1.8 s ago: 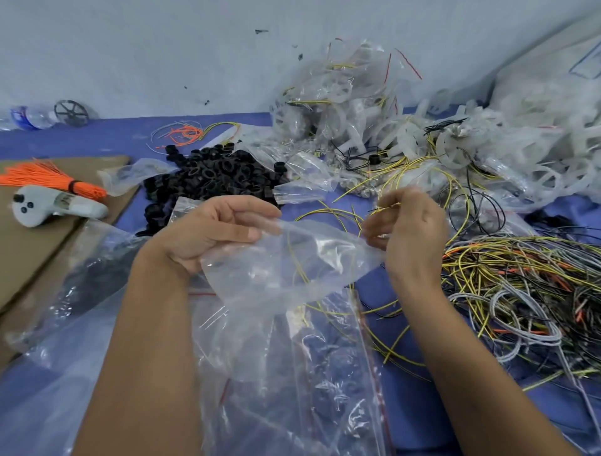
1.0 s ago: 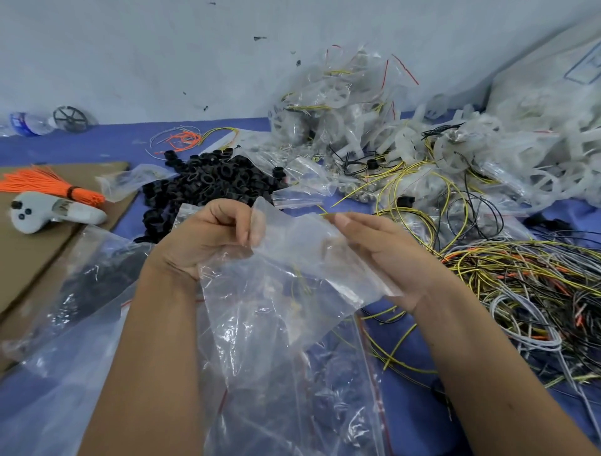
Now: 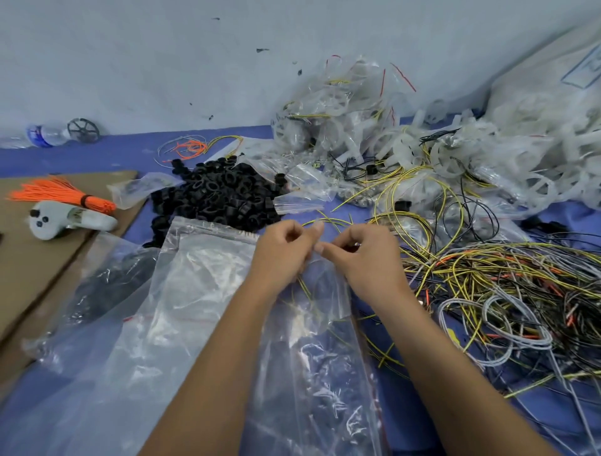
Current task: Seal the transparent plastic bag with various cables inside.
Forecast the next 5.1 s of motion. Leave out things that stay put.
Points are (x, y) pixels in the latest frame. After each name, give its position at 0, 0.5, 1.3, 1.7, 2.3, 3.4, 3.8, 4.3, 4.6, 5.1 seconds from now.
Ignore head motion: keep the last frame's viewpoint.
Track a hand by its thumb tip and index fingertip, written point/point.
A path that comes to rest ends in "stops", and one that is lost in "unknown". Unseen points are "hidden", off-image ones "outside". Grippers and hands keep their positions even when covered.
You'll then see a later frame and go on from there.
clear zip bag: (255, 277) (244, 282) (229, 271) (235, 270) (249, 269) (250, 262) (236, 269) (223, 269) (211, 269) (221, 273)
left hand: (317, 223)/(309, 245) (296, 247)/(301, 258) (294, 219)/(289, 236) (258, 207)/(269, 228) (215, 235)/(228, 235) (222, 222)/(236, 233) (314, 220)/(283, 237) (283, 229)/(269, 248) (246, 227)/(249, 251) (293, 226)/(275, 249)
right hand: (313, 243)/(329, 255) (303, 258)/(324, 260) (286, 299)/(294, 261) (291, 285)/(301, 253) (306, 253)/(318, 262) (303, 255)/(292, 244) (304, 257)/(277, 219) (320, 207)/(309, 213) (264, 225)/(238, 215) (344, 213)/(340, 203)

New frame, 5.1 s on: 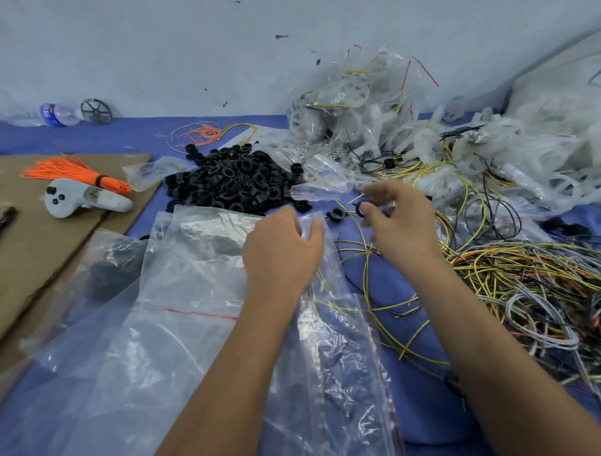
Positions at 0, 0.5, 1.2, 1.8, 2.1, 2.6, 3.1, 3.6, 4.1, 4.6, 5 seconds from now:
clear zip bag: (239, 259) (248, 263) (267, 239) (280, 225) (275, 243) (262, 251) (253, 252) (253, 253) (254, 253) stops
black plastic ring: (362, 209) (351, 226) (348, 250) (278, 244) (277, 266) (276, 265) (263, 265) (264, 265) stops
small clear packet of metal parts: hidden hidden hidden hidden hidden (384, 187) (380, 195) (375, 203) (371, 211) (350, 209) (351, 216)
left hand: (314, 215)/(294, 237) (327, 239)/(316, 248) (332, 224)/(332, 238) (361, 233)/(351, 249) (357, 232)/(348, 246) (343, 234)/(338, 251) (321, 230)/(317, 245) (325, 231)/(321, 246) (326, 233)/(323, 247) (332, 232)/(327, 247) (341, 239)/(334, 253)
right hand: (365, 205)/(362, 194) (349, 236)/(353, 219) (343, 260)/(335, 251) (343, 268)/(334, 271) (340, 262)/(323, 258) (361, 222)/(352, 226) (364, 177)/(358, 180) (373, 200)/(370, 188) (361, 185)/(408, 200) (364, 210)/(367, 214) (357, 228)/(378, 218)

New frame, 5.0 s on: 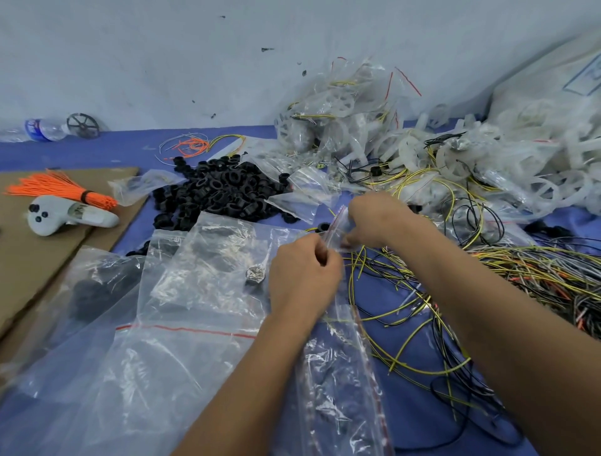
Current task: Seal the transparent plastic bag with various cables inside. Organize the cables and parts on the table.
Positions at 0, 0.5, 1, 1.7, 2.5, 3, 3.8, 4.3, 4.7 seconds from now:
clear zip bag: (246, 263) (245, 265) (248, 267) (254, 269) (272, 256) (269, 273) (276, 265) stops
black plastic ring: (255, 275) (252, 278) (252, 280) (260, 280) (275, 281) (261, 292) (245, 277) stops
small clear packet of metal parts: (338, 226) (390, 190) (388, 217) (366, 232) hidden hidden (276, 278) (261, 282) (266, 281)
left hand: (328, 249)/(322, 263) (346, 260)/(324, 259) (338, 268)/(326, 263) (328, 249)/(327, 251) (356, 242)/(353, 245) (367, 252)/(364, 249) (358, 242)/(356, 246) (355, 239)/(355, 244) (345, 252)/(345, 258)
right hand: (346, 237)/(366, 226) (408, 191)/(401, 178) (400, 212)/(377, 209) (338, 237)/(339, 227) (341, 250)/(327, 244) (331, 250)/(334, 262) (350, 214)/(318, 239) (338, 251)/(326, 254) (386, 212)/(383, 222)

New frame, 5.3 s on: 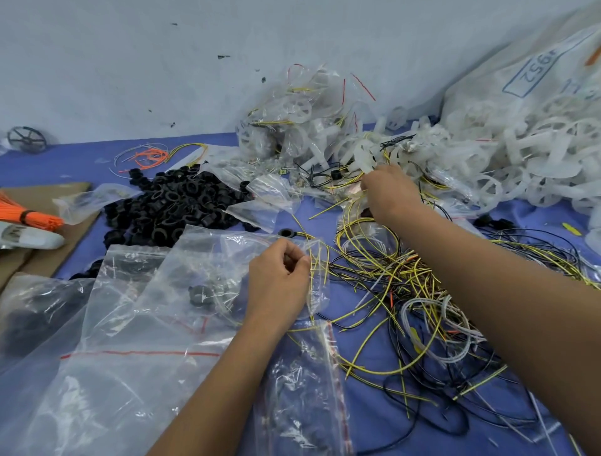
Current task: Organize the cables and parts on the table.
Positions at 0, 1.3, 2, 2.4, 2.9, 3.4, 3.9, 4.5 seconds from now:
clear zip bag: (235, 279) (202, 286) (202, 286) (202, 286) (202, 286) (216, 280) stops
coiled yellow cable: (371, 197) (291, 218) (289, 200) (260, 200) (271, 202) (399, 169) (385, 193) (348, 178)
left hand: (304, 258)/(304, 266) (294, 237)/(295, 243) (270, 224)/(272, 232) (254, 217)/(253, 228) (272, 223)/(271, 231) (320, 267)/(296, 260) (296, 255)/(296, 265) (294, 248)/(289, 262)
right hand: (383, 194)/(371, 185) (284, 195)/(272, 201) (287, 157)/(272, 169) (287, 194)/(279, 191) (311, 193)/(292, 209) (376, 179)/(382, 169) (378, 207)/(374, 208) (368, 202)/(354, 210)

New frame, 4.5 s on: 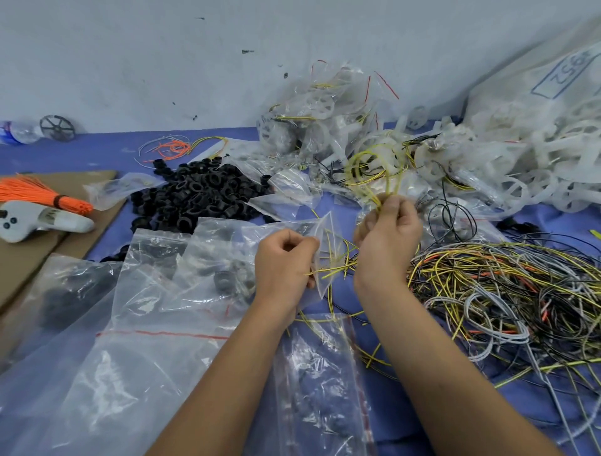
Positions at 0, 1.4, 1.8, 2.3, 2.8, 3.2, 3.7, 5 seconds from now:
clear zip bag: (244, 265) (246, 259) (260, 252) (248, 260) (256, 268) (251, 269) (240, 269) (242, 268)
black plastic ring: (224, 281) (225, 280) (241, 273) hidden hidden hidden hidden hidden
small clear packet of metal parts: (243, 280) (245, 278) (243, 277) (240, 275) (236, 272) (233, 270) (228, 266) (234, 271)
coiled yellow cable: (376, 174) (271, 239) (279, 223) (249, 245) (220, 265) (234, 266) (226, 263) (229, 267)
left hand: (317, 242)/(311, 255) (326, 230)/(320, 240) (350, 245)/(341, 253) (339, 226)/(333, 240) (268, 234)/(266, 233) (331, 226)/(328, 225) (308, 235)/(307, 242) (316, 237)/(314, 242)
right hand: (392, 199)/(378, 206) (311, 245)/(302, 259) (310, 240)/(310, 233) unknown

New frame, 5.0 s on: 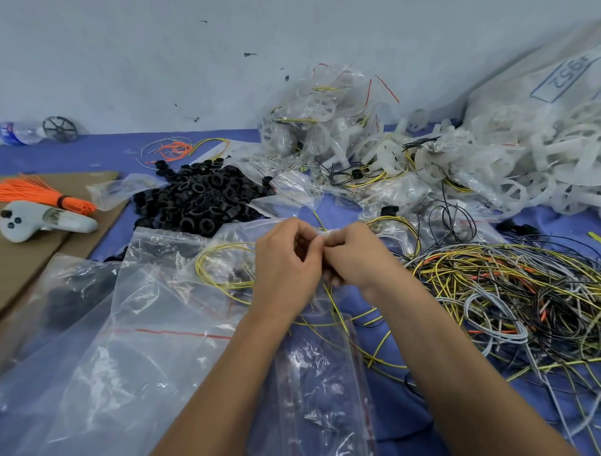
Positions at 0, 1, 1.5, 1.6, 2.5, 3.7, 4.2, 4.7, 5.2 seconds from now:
clear zip bag: (246, 268) (244, 266) (265, 268) stops
small clear packet of metal parts: (237, 271) (246, 284) (259, 283) stops
thin black cable: (452, 223) (452, 223) (448, 216) (448, 222) (395, 243) (387, 242) (383, 228) (409, 211) (462, 200)
left hand: (317, 238)/(316, 243) (313, 221)/(307, 230) (330, 244)/(329, 252) (327, 245)/(327, 251) (326, 245)/(325, 253) (352, 266)/(353, 247) (359, 263)/(343, 223) (361, 268)/(357, 272) (358, 267)/(355, 271)
right hand: (328, 254)/(317, 263) (305, 244)/(288, 256) (401, 229)/(395, 229) (395, 243)/(388, 237) (394, 227)/(391, 228) (394, 221)/(389, 219) (399, 206)/(393, 205) (437, 200)/(433, 201) (486, 200)/(486, 200)

